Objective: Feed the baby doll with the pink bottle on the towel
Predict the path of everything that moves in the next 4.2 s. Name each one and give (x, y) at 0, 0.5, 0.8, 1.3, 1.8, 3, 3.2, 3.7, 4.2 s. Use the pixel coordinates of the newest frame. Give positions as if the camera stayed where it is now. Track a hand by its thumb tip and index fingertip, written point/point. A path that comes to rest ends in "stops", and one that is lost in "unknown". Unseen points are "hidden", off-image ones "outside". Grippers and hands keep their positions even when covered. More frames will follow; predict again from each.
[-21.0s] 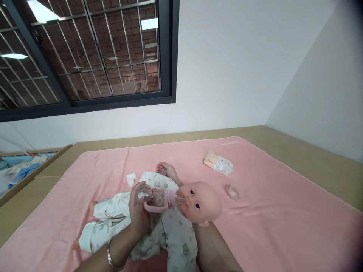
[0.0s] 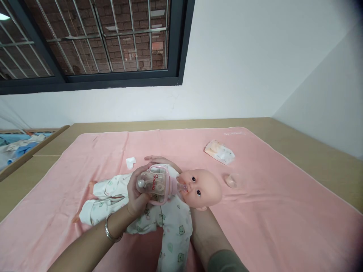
left hand: (149, 193)/(147, 169) (145, 187)/(146, 169) (144, 186)/(146, 171) (144, 185)/(146, 169) (145, 186)/(146, 169) (144, 188)/(146, 172) stops

